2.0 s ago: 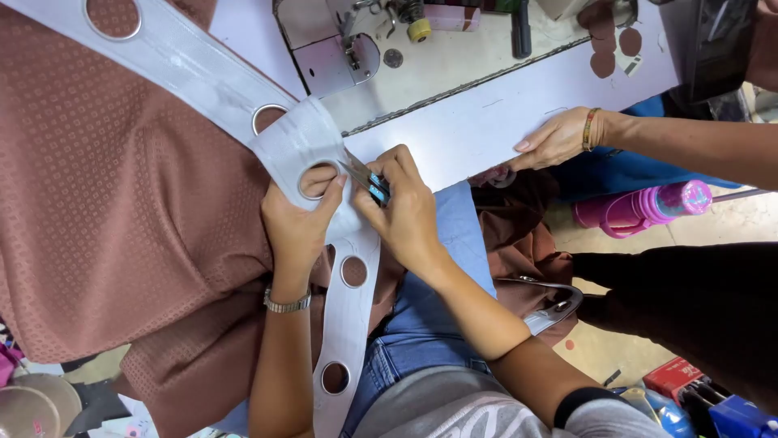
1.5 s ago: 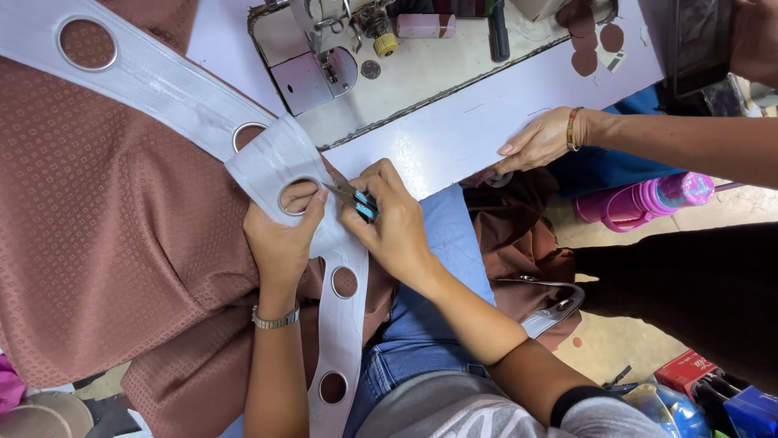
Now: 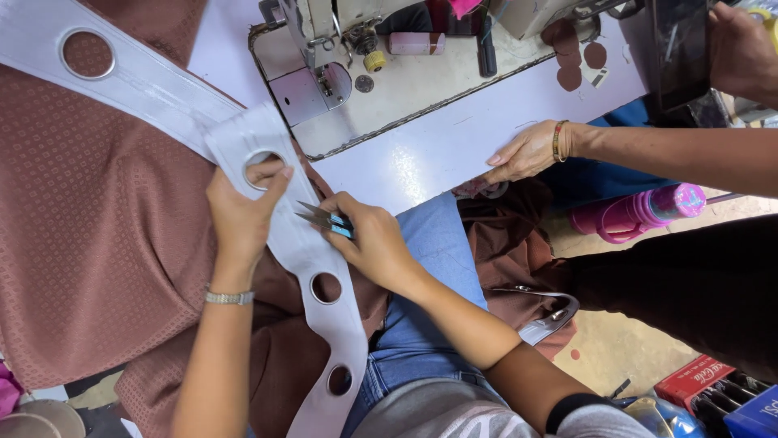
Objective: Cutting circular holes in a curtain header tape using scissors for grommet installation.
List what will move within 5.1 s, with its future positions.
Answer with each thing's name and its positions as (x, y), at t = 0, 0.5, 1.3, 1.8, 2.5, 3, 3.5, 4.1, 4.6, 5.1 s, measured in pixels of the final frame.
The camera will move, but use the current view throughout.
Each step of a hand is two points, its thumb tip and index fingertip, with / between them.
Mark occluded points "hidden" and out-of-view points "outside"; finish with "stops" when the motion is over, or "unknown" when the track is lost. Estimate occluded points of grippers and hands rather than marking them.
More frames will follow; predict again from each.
white header tape strip with metal grommets: (310, 258) (296, 213) (301, 187) (296, 199) (290, 202) (297, 200) (305, 204) (305, 204) (296, 207) (288, 203)
black and blue thread snips: (328, 220) (316, 172) (342, 155) (347, 161) (352, 165) (333, 188) (358, 186) (359, 169) (467, 156) (524, 176)
left hand: (285, 171)/(257, 153) (251, 98)/(221, 79) (280, 156)/(281, 93) (286, 153)/(277, 105) (274, 149)/(269, 110) (284, 150)/(285, 112) (288, 155)/(293, 123) (289, 158)/(296, 130) (276, 156)/(281, 131) (264, 152)/(273, 131)
right hand: (324, 232)/(322, 213) (314, 180)/(307, 160) (312, 152)/(316, 141) (318, 154)/(323, 149) (319, 169)/(327, 173) (324, 193)/(333, 187) (332, 179)/(337, 185) (335, 167)/(337, 177) (436, 152)/(450, 156) (497, 166)/(501, 191)

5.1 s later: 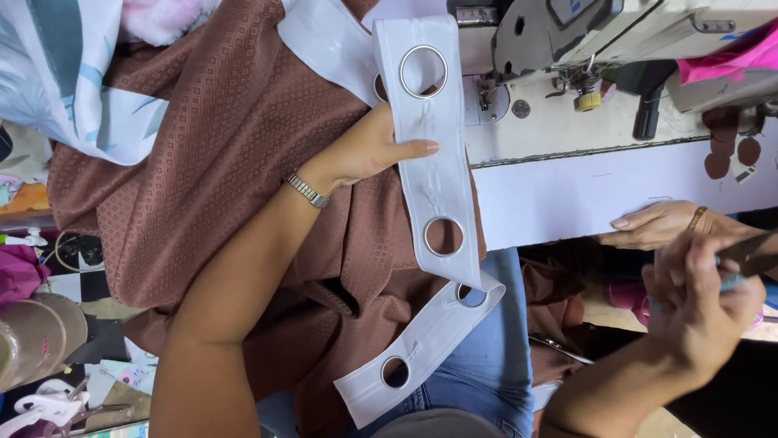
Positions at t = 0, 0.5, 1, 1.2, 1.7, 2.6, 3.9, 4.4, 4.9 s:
white header tape strip with metal grommets: (439, 204) (444, 208) (435, 210) (441, 214) (442, 212) (438, 218) (438, 213) (436, 206) (435, 225)
black and blue thread snips: (735, 265) (593, 407) (607, 433) (584, 355) (514, 145) (502, 155) (498, 150) (540, 150) (519, 157)
left hand: (440, 147)/(449, 128) (441, 146)/(447, 119) (441, 151)/(457, 123) (449, 162)/(468, 119) (455, 126)/(461, 107) (446, 136)/(450, 140) (448, 132)/(450, 138) (425, 127)/(426, 130) (446, 148)/(460, 128)
right hand: (704, 245)/(691, 270) (579, 419)/(579, 426) outside (556, 350)/(562, 361) (476, 127)/(481, 129) (475, 130)/(478, 132) (476, 138)/(480, 140) (500, 142)/(505, 147) (483, 131)/(489, 134)

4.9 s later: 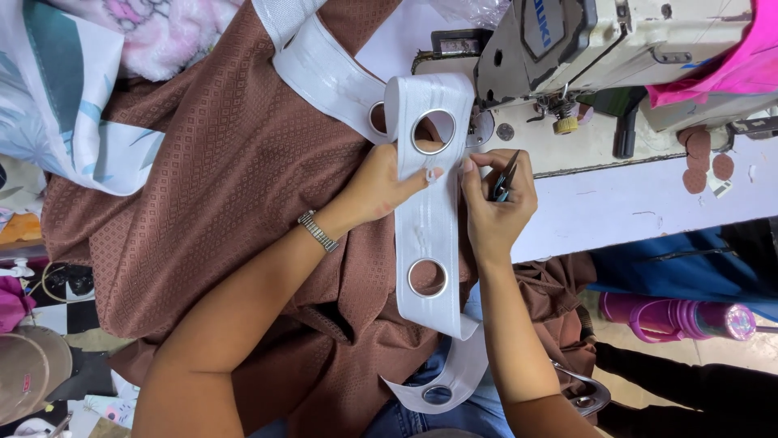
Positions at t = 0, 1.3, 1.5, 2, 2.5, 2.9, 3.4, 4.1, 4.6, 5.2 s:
left hand: (435, 171)/(448, 152) (425, 178)/(417, 187) (432, 175)/(413, 191) (425, 178)/(414, 189) (420, 178)/(424, 173) (429, 177)/(407, 195) (418, 176)/(410, 184) (424, 176)/(397, 196) (430, 172)/(442, 162) (423, 178)/(436, 165)

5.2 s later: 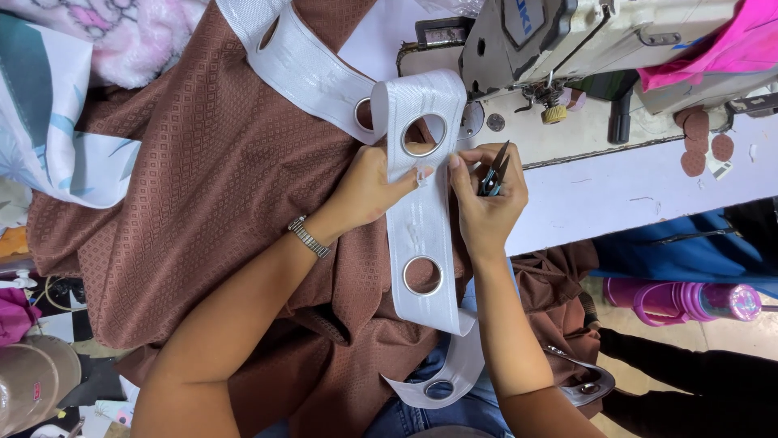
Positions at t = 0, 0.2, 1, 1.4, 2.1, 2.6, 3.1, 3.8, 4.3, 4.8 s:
left hand: (413, 175)/(425, 160) (414, 176)/(430, 158) (425, 173)/(391, 194) (422, 172)/(392, 194) (434, 167)/(400, 192) (432, 173)/(394, 196) (419, 169)/(405, 186) (445, 172)/(444, 163) (437, 167)/(433, 169) (422, 150)/(426, 144)
right hand: (455, 150)/(464, 156) (456, 150)/(464, 154) (465, 151)/(468, 154) (462, 151)/(466, 155) (462, 149)/(468, 152) (465, 151)/(468, 156) (473, 151)/(477, 156) (461, 147)/(470, 147) (474, 157)/(479, 154) (483, 144)/(472, 153)

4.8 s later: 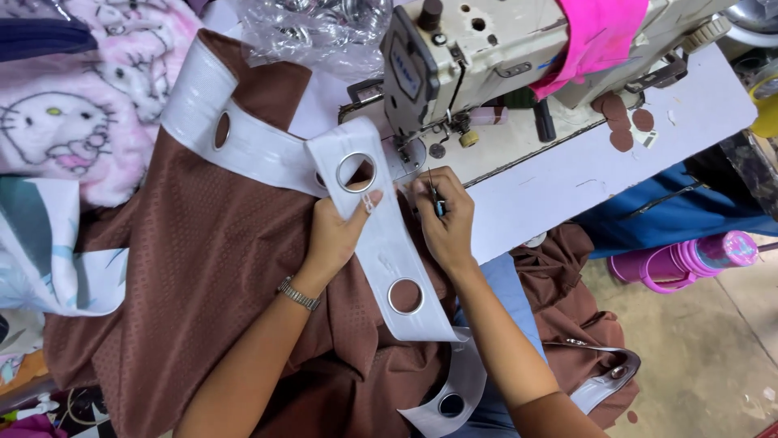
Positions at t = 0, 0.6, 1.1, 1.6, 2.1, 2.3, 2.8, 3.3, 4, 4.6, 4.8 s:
white header tape strip with metal grommets: (394, 268) (400, 281) (409, 276) (418, 277) (404, 277) (399, 282) stops
black and blue thread snips: (436, 198) (431, 206) (421, 196) (442, 195) (438, 203) (431, 207) (414, 201) (427, 204) (419, 205) stops
left hand: (374, 197)/(377, 191) (390, 205)/(392, 193) (391, 211)/(391, 195) (391, 207)/(386, 189) (392, 206)/(386, 192) (388, 210)/(388, 196) (389, 212)/(389, 197) (385, 210)/(387, 198) stops
right hand: (418, 182)/(412, 192) (397, 191)/(404, 190) (415, 201)/(418, 187) (426, 196)/(432, 185) (412, 190)/(415, 187) (398, 195)/(404, 194) (402, 192)/(405, 192) (399, 193)/(406, 197) stops

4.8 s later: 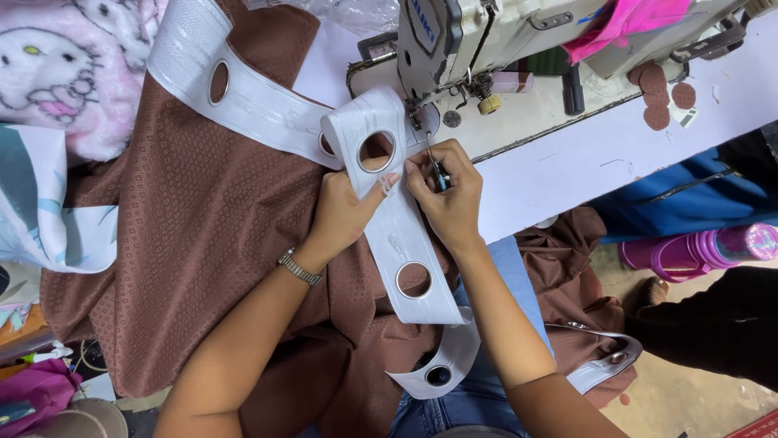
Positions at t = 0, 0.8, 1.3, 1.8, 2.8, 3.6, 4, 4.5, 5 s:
white header tape strip with metal grommets: (405, 252) (403, 248) (407, 251) (405, 241) (406, 235) stops
black and blue thread snips: (436, 172) (442, 174) (466, 195) (454, 208) (446, 207) (448, 205) (448, 203) (506, 197) (452, 202)
left hand: (393, 177)/(397, 166) (389, 173)/(393, 162) (415, 197)/(408, 166) (402, 188)/(391, 165) (416, 200)/(405, 165) (410, 198)/(401, 166) (412, 197)/(405, 166) (406, 193)/(397, 162) (403, 193)/(394, 162)
right hand: (409, 162)/(415, 162) (425, 161)/(429, 156) (426, 193)/(433, 185) (423, 198)/(426, 197) (429, 198)/(430, 198) (425, 195)/(427, 195) (432, 197)/(434, 196) (491, 183)/(496, 179) (424, 189)/(428, 187)

